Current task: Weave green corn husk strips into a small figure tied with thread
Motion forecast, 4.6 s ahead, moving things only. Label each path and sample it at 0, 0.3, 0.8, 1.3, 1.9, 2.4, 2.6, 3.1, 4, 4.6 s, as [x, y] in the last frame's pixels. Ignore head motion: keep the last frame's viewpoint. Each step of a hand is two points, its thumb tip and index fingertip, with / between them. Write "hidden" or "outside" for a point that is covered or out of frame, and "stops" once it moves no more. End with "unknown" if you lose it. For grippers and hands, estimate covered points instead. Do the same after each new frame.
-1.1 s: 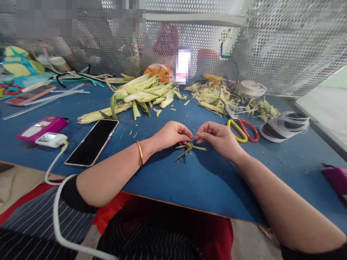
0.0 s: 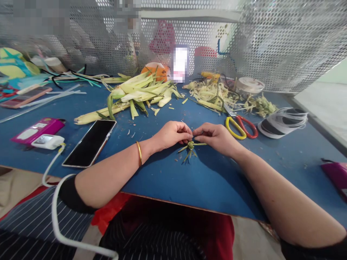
left hand: [193, 137]/[192, 137] [194, 136]/[192, 136] [192, 135]/[190, 134] [192, 138]/[189, 135] [184, 134]/[191, 132] [188, 133]/[195, 130] [189, 133]/[196, 129] [189, 132]/[195, 133] [181, 132]/[187, 133] [186, 133]/[191, 134]
right hand: [195, 138]/[193, 136] [194, 136]/[194, 140] [197, 136]/[194, 141] [195, 135]/[193, 134] [194, 139]/[189, 139] [192, 136]/[191, 134] [193, 135]/[191, 133] [194, 134]/[197, 138] [204, 139]/[204, 144] [195, 132]/[198, 137]

